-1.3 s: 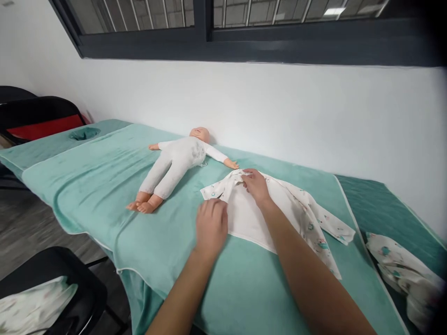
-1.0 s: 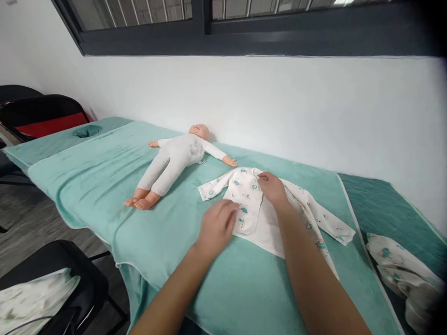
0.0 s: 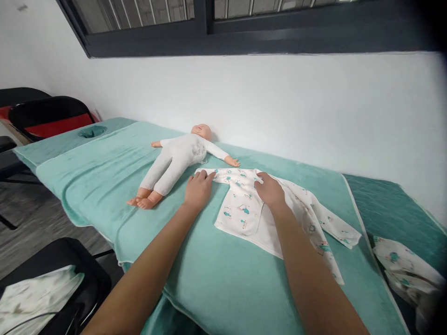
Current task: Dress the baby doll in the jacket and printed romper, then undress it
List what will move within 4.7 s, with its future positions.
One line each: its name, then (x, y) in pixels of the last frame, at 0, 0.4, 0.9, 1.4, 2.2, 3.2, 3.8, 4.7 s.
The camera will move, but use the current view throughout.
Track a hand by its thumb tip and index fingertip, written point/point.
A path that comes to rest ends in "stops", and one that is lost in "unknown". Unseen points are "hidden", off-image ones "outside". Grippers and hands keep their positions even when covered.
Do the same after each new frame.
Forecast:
white printed baby jacket: (263, 214) (262, 214) (264, 213) (253, 212) (270, 203) (263, 202) (257, 200) (257, 198)
left hand: (210, 182)/(215, 176) (207, 179)/(209, 171) (253, 245)/(246, 225) (201, 205)/(198, 198) (220, 211)/(222, 213) (304, 227)/(304, 231) (287, 214)/(285, 211) (291, 215)/(291, 214)
right hand: (258, 182)/(257, 175) (258, 182)/(257, 175) (260, 185)/(259, 177) (248, 169)/(245, 163) (227, 186)/(234, 172) (328, 209)/(330, 203) (360, 212)/(368, 207) (348, 213)/(357, 212)

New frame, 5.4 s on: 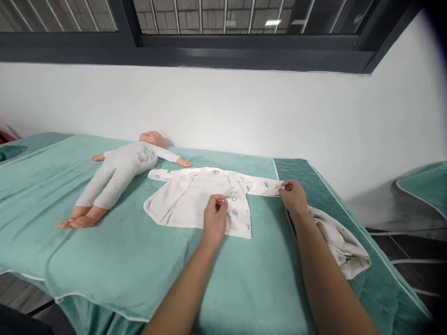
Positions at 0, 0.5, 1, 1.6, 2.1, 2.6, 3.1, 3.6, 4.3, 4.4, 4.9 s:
left hand: (225, 201)/(227, 201) (225, 201)/(227, 201) (232, 206)/(232, 200) (260, 231)/(263, 216) (255, 224)/(256, 217) (256, 223)/(255, 225) (238, 215)/(242, 214) (235, 223)/(241, 220) (251, 231)/(251, 232) (254, 235)/(254, 236) (263, 243)/(264, 242)
right hand: (279, 188)/(280, 184) (282, 188)/(278, 173) (272, 188)/(268, 179) (243, 201)/(242, 192) (256, 192)/(250, 186) (244, 195)/(241, 187) (245, 180)/(243, 183) (238, 178)/(237, 183) (247, 179)/(249, 177) (250, 178)/(251, 175) (232, 189)/(229, 181)

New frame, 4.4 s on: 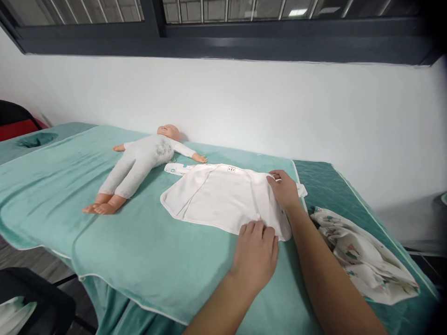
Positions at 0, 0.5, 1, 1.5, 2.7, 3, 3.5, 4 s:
white printed baby jacket: (226, 199) (226, 199) (218, 203) (257, 218) (257, 218) (257, 218) (183, 196) (203, 202)
baby doll: (147, 153) (147, 153) (147, 153) (147, 153) (230, 187) (230, 187) (233, 194) (237, 195)
left hand: (275, 239)/(273, 240) (285, 249)/(285, 248) (263, 254)/(268, 245) (109, 170)/(110, 162) (210, 189)/(217, 185) (205, 186)/(216, 190) (201, 180)/(205, 177) (191, 171)/(193, 174)
right hand: (269, 178)/(270, 175) (249, 188)/(246, 179) (244, 189)/(244, 179) (179, 146)/(188, 142) (236, 149)/(254, 142) (239, 147)/(254, 139) (195, 172)/(199, 168) (196, 168)/(203, 168)

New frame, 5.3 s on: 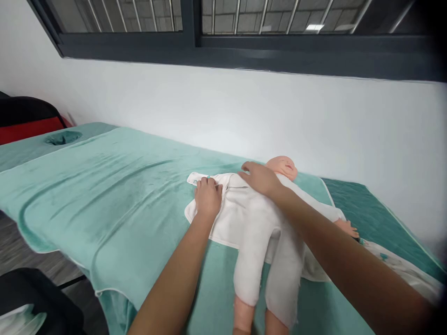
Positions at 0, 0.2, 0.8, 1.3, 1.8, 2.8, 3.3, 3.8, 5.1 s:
white printed baby jacket: (230, 216) (229, 214) (231, 221) (295, 243) (247, 188) (246, 211) (286, 233) (285, 230) (303, 215)
baby doll: (270, 212) (272, 207) (274, 204) (260, 201) (263, 211) (265, 209) (256, 199) (251, 199) (248, 198)
left hand: (219, 185)/(215, 183) (216, 187)/(211, 184) (238, 182)/(237, 184) (253, 165)/(248, 170) (288, 205)/(288, 206) (264, 183)/(262, 177) (309, 200)/(307, 196) (295, 189)/(303, 184) (290, 194)/(292, 187)
right hand: (242, 171)/(244, 171) (293, 174)/(293, 174) (310, 191)/(302, 190) (288, 197)/(283, 185) (283, 200)/(280, 185) (288, 198)/(281, 186) (336, 199)/(328, 198) (312, 205)/(316, 210) (340, 175)/(312, 173)

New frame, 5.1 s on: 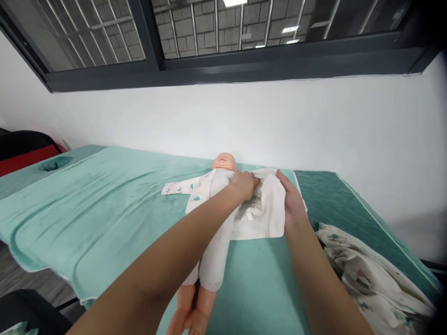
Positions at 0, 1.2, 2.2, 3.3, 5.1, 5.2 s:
white printed baby jacket: (257, 209) (216, 203) (216, 208) (210, 206) (222, 197) (222, 197)
baby doll: (220, 200) (219, 213) (219, 213) (219, 213) (222, 205) (221, 205)
left hand: (253, 192)/(257, 185) (190, 203)/(194, 200) (184, 237)/(186, 238) (188, 200)/(193, 200) (205, 187)/(208, 185) (206, 187)/(210, 184)
right hand: (276, 171)/(261, 171) (239, 195)/(236, 192) (251, 246)/(252, 234) (232, 198)/(232, 186) unknown

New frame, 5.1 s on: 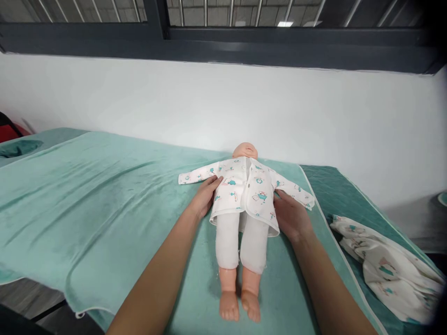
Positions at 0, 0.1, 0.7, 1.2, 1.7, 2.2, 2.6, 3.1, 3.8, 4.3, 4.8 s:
white printed baby jacket: (245, 189) (245, 189) (248, 188) (247, 188) (247, 188) (248, 183) (248, 179) (282, 205) (279, 199) (283, 203) (283, 207)
left hand: (224, 178)/(224, 177) (224, 178)/(225, 176) (226, 179)/(227, 175) (200, 175)/(200, 174) (187, 178)/(178, 172) (243, 209)/(243, 196) (234, 195)/(233, 194) (194, 191)/(191, 189) (215, 204)/(214, 195) (208, 205)/(211, 198) (214, 212)/(221, 201)

